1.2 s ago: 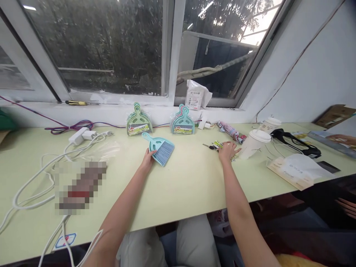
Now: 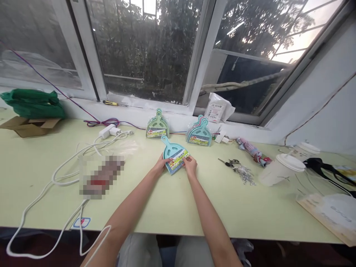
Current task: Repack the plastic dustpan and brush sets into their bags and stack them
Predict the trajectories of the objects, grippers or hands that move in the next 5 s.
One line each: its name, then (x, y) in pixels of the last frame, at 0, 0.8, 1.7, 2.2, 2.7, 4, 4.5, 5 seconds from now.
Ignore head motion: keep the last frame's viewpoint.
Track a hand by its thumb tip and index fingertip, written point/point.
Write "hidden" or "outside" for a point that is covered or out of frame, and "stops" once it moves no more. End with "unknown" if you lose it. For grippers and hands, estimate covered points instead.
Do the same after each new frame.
colorful paper label card: (177, 160) (178, 158) (180, 159) (182, 158) (184, 157) (180, 157) stops
clear plastic bag: (128, 148) (128, 148) (137, 150) (141, 152) (149, 151) (162, 143) (161, 140) (167, 138)

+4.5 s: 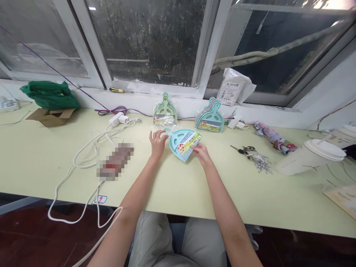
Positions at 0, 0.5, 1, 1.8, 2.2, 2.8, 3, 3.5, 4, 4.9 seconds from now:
blue dustpan and brush set: (183, 142) (181, 139) (186, 136) (191, 132) (188, 132) (187, 133) (190, 136) (192, 135) (198, 131) (186, 134)
colorful paper label card: (189, 143) (186, 141) (190, 139) (196, 139) (191, 138) (190, 139) (193, 143) (194, 142) (198, 137) (188, 141)
clear plastic bag: (165, 126) (172, 124) (180, 130) (191, 128) (189, 130) (188, 132) (191, 135) (193, 134) (199, 133) (187, 136)
left hand: (167, 137)/(170, 139) (163, 131)/(162, 128) (180, 140)/(180, 136) (184, 141)/(183, 137) (183, 142)/(175, 135) (181, 142)/(176, 136) (183, 143)/(178, 136) (184, 143)/(178, 134) (192, 146)/(182, 133) (176, 137)/(174, 137)
right hand: (190, 146)/(191, 143) (187, 145)/(189, 142) (191, 143)/(194, 140) (195, 141)/(198, 138) (192, 142)/(195, 138) (195, 141)/(196, 139) (201, 140)/(202, 140) (203, 139)/(201, 139) (201, 140)/(204, 138) (191, 142)/(194, 140)

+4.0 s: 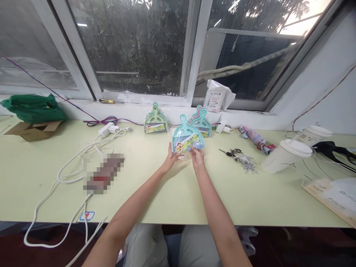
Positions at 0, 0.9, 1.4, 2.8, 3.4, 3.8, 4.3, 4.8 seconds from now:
blue dustpan and brush set: (187, 138) (176, 142) (173, 142) (177, 142) (179, 142) (179, 143) (179, 145) (172, 146)
colorful paper label card: (187, 143) (178, 148) (177, 148) (180, 149) (181, 148) (182, 149) (182, 150) (173, 149)
clear plastic bag: (187, 139) (176, 143) (174, 143) (177, 144) (179, 144) (180, 145) (180, 147) (172, 148)
left hand: (181, 153)/(172, 141) (166, 145)/(165, 144) (164, 145)/(161, 145) (173, 148)/(168, 143) (174, 151)/(169, 143) (174, 151)/(169, 143) (173, 151)/(170, 144) (164, 149)/(168, 148)
right hand: (190, 146)/(193, 144) (181, 149)/(183, 146) (176, 150)/(179, 148) (181, 150)/(183, 147) (184, 150)/(186, 146) (184, 149)/(185, 147) (186, 147)/(186, 150) (187, 152)/(184, 148)

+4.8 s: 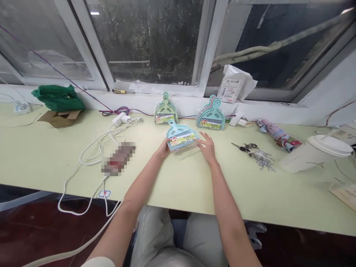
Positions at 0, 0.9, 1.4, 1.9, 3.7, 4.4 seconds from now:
blue dustpan and brush set: (181, 136) (193, 133) (188, 140) (187, 134) (164, 110) (163, 110)
colorful paper label card: (182, 140) (192, 140) (189, 141) (186, 142) (164, 118) (163, 117)
clear plastic bag: (181, 139) (193, 134) (188, 141) (187, 135) (164, 111) (163, 111)
left hand: (173, 139)/(177, 139) (182, 147)/(179, 134) (179, 145)/(178, 140) (177, 143)/(175, 137) (158, 116)/(150, 111) (155, 113)/(150, 111)
right hand: (196, 143)/(194, 139) (202, 141)/(206, 139) (196, 146)/(199, 137) (193, 147)/(201, 134) (173, 119)/(177, 111) (172, 114)/(172, 106)

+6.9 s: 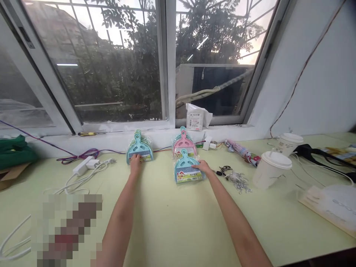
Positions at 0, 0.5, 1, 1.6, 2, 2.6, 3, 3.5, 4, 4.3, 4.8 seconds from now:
blue dustpan and brush set: (140, 151) (139, 149) (136, 180) (136, 180) (136, 180) (136, 180) (135, 181) (135, 181) (137, 180) (139, 174) (156, 165)
colorful paper label card: (142, 157) (142, 156) (135, 189) (135, 189) (135, 189) (135, 189) (137, 190) (136, 189) (139, 187) (141, 183) (155, 172)
clear plastic bag: (140, 151) (139, 150) (136, 181) (136, 181) (136, 181) (136, 181) (135, 182) (135, 182) (137, 181) (139, 175) (156, 166)
bagged blue dustpan set: (188, 168) (185, 150) (190, 152) (196, 194) stops
bagged green dustpan set: (138, 135) (138, 135) (138, 135) (138, 135) (138, 135) hidden hidden hidden hidden (133, 171) (140, 172)
left hand: (142, 161)/(143, 158) (143, 159)/(144, 154) (172, 155)/(171, 151) (176, 153)/(172, 149) (174, 149)/(172, 146) (165, 152)/(158, 144) (127, 189)/(118, 180) (127, 199)/(125, 186) (127, 189)/(125, 184) (129, 185)/(125, 179) (131, 195)/(134, 190)
right hand: (192, 166)/(195, 166) (190, 150)/(193, 147) (198, 150)/(200, 149) (192, 156)/(195, 150) (189, 149)/(194, 144) (186, 151)/(189, 144) (143, 181)/(151, 168) (147, 177)/(154, 168) (146, 189)/(156, 167) (149, 184)/(160, 166) (159, 175)/(162, 169)

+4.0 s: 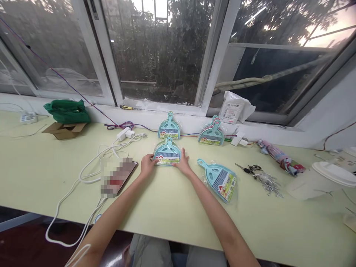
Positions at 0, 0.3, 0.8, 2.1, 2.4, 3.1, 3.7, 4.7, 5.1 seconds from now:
blue dustpan and brush set: (167, 154) (172, 149) (188, 145) (166, 148) (167, 144) (168, 128) (173, 129) stops
colorful paper label card: (167, 160) (171, 157) (185, 151) (166, 154) (167, 154) (167, 135) (171, 136) stops
clear plastic bag: (167, 154) (172, 150) (188, 145) (166, 148) (167, 145) (168, 128) (173, 130) stops
bagged blue dustpan set: (220, 180) (220, 180) (220, 180) (220, 180) (220, 180) (220, 180) (220, 180) (194, 156) (193, 155)
bagged green dustpan set: hidden (162, 146) (167, 150) hidden hidden (169, 117) hidden hidden hidden
left hand: (157, 159)/(155, 155) (162, 156)/(158, 150) (161, 165)/(163, 162) (163, 157)/(150, 142) (161, 154)/(152, 140) (162, 136)/(156, 129) (162, 158)/(162, 150) (187, 159)/(184, 155) (188, 160)/(182, 150)
right hand: (172, 163)/(183, 148) (177, 160)/(188, 147) (188, 154)/(190, 150) (173, 156)/(180, 147) (176, 155)/(182, 143) (177, 138)/(181, 129) (195, 160)/(189, 148) (195, 165)/(192, 168) (201, 162)/(202, 160)

